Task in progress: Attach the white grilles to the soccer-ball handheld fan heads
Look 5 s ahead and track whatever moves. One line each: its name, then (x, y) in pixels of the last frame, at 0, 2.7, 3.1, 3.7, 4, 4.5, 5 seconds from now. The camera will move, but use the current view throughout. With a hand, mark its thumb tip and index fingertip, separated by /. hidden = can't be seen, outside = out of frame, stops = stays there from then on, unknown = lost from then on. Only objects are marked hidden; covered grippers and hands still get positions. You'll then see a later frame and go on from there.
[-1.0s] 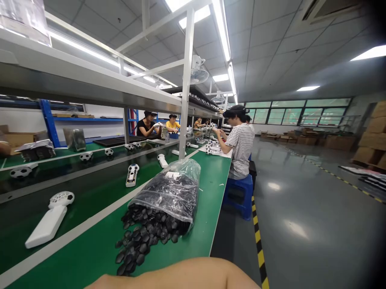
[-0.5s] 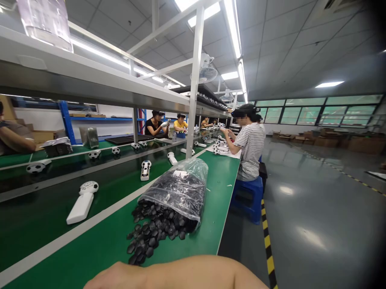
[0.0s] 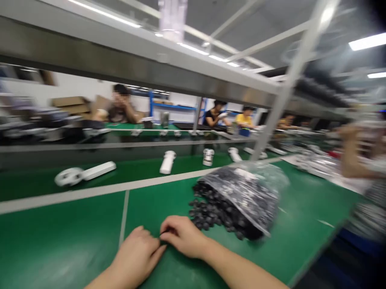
white soccer-ball handheld fan: hidden (17, 199) (120, 244) (143, 234) (147, 229) (149, 234) (153, 233)
black pentagon patch: hidden hidden hidden (164, 222) (170, 209) (163, 225) (170, 229)
left hand: (163, 246)/(156, 259) (32, 205)/(9, 198) outside/(137, 236) (161, 246)/(149, 221) (161, 241)/(154, 208) (163, 250)/(160, 218) (163, 246)/(160, 221)

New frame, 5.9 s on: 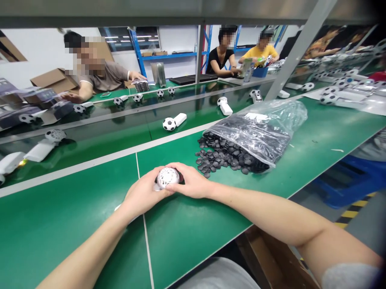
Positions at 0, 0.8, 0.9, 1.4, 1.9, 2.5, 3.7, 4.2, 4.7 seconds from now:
black pentagon patch: (181, 178) (160, 184) (160, 183) (160, 182) (161, 183) (158, 184) hidden hidden hidden
black pentagon patch: hidden hidden hidden hidden hidden hidden (189, 169) (182, 171) (179, 166)
left hand: (173, 188)/(169, 171) (153, 181)/(168, 164) (155, 182)/(169, 164) (176, 192)/(168, 163) (178, 183)/(169, 169) (175, 184)/(168, 169) unknown
right hand: (166, 190)/(164, 170) (197, 156)/(194, 160) (197, 156)/(191, 159) (175, 174)/(174, 175) (172, 181)/(167, 169) (170, 185)/(165, 165) (190, 173)/(189, 171) (186, 174)/(181, 172) (181, 168)/(178, 167)

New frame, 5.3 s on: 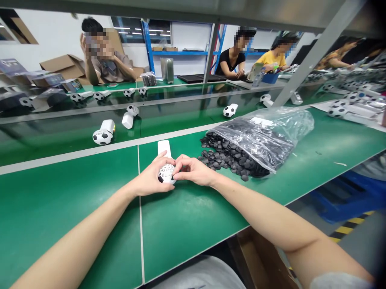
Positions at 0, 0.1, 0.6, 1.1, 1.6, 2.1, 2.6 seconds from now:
white soccer-ball handheld fan: (166, 167) (166, 166) (166, 166) (160, 155) (171, 165) stops
black pentagon patch: hidden hidden hidden (196, 162) (188, 156) (173, 171) (174, 171)
left hand: (173, 186)/(177, 167) (176, 184)/(177, 167) (176, 182)/(177, 168) (166, 168)/(160, 153) (168, 181)/(173, 161) (174, 180)/(172, 162) (176, 176)/(173, 164)
right hand: (173, 178)/(174, 176) (172, 179)/(175, 176) (171, 177)/(178, 173) (196, 166)/(197, 162) (189, 157)/(187, 157) (176, 173)/(172, 176) (173, 173)/(176, 173)

